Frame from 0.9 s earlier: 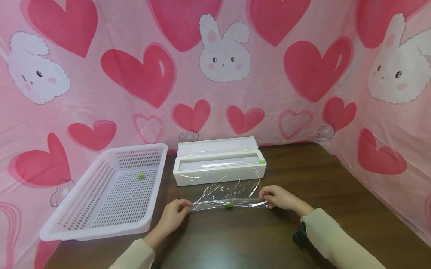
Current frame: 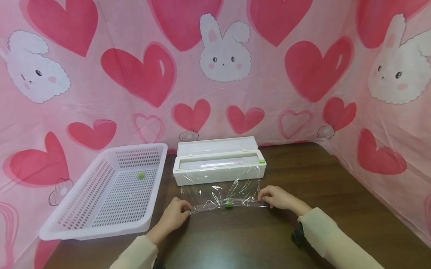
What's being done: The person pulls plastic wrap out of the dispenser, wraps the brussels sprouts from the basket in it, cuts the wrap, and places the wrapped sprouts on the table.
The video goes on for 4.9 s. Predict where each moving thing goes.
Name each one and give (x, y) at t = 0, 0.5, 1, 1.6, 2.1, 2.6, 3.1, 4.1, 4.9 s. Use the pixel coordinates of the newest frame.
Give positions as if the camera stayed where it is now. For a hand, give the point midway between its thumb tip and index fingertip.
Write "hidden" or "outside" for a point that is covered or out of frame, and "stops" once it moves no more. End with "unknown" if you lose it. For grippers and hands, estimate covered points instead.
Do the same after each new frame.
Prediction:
green brussels sprout: (229, 204) (229, 204) (229, 204) (228, 203) (229, 200) (229, 199) (227, 195) stops
left hand: (189, 214) (202, 206) (221, 208) (224, 206) (224, 203) (224, 203) (223, 198) stops
right hand: (262, 201) (259, 196) (243, 198) (232, 203) (232, 203) (232, 198) stops

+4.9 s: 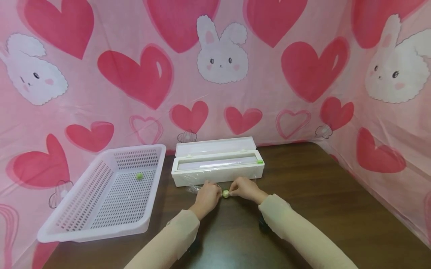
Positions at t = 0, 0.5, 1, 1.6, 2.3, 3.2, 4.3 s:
left hand: (221, 197) (221, 198) (219, 184) (226, 171) (241, 162) (256, 163) (258, 167)
right hand: (230, 197) (231, 199) (236, 186) (246, 168) (254, 158) (258, 161) (257, 163)

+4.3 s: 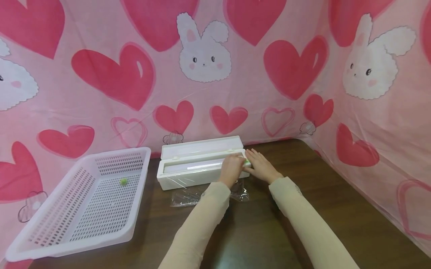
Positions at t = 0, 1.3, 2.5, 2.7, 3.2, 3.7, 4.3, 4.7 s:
green slide cutter of the dispenser: (247, 164) hidden (177, 173) (169, 173) (166, 173) (166, 173) hidden hidden
left hand: (244, 165) (226, 166) (174, 175) (165, 175) (161, 174) (159, 175) (157, 176) (166, 175)

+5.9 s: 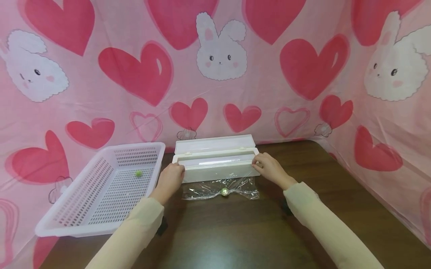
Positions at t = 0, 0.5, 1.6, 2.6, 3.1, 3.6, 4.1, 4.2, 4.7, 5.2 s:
clear plastic wrap sheet: (222, 185) (221, 186) (221, 190) (223, 199) (223, 201) (225, 201) stops
left hand: (180, 175) (182, 177) (182, 196) (186, 214) (188, 215) (203, 204) (216, 197) (218, 195) stops
right hand: (253, 167) (256, 169) (262, 183) (263, 201) (261, 201) (253, 191) (240, 188) (237, 188) (227, 193) (227, 194)

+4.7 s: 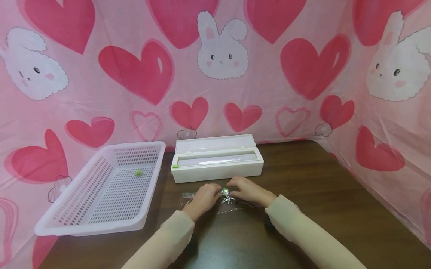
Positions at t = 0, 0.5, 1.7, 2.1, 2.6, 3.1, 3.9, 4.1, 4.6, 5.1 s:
right hand: (228, 192) (228, 194) (230, 195) (226, 198) (227, 199) (230, 201) (228, 202) (228, 203) (224, 198) (221, 197)

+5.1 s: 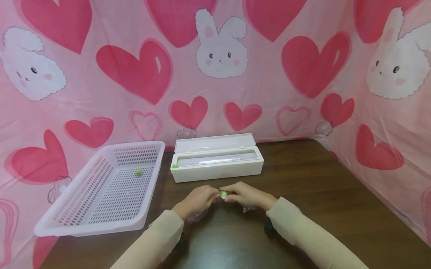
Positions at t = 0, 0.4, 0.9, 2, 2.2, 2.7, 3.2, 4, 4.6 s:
green brussels sprout: (224, 194) (223, 197) (224, 194) (220, 183) (217, 181) (216, 182) (211, 179) (215, 183) (219, 187)
clear plastic wrap sheet: (224, 195) (223, 197) (224, 195) (221, 186) (219, 185) (218, 185) (214, 182) (217, 186) (221, 189)
left hand: (218, 201) (219, 199) (221, 188) (217, 178) (214, 177) (213, 177) (208, 175) (211, 179) (213, 180)
right hand: (221, 197) (226, 204) (229, 202) (223, 196) (223, 199) (222, 202) (225, 209) (223, 190) (221, 197)

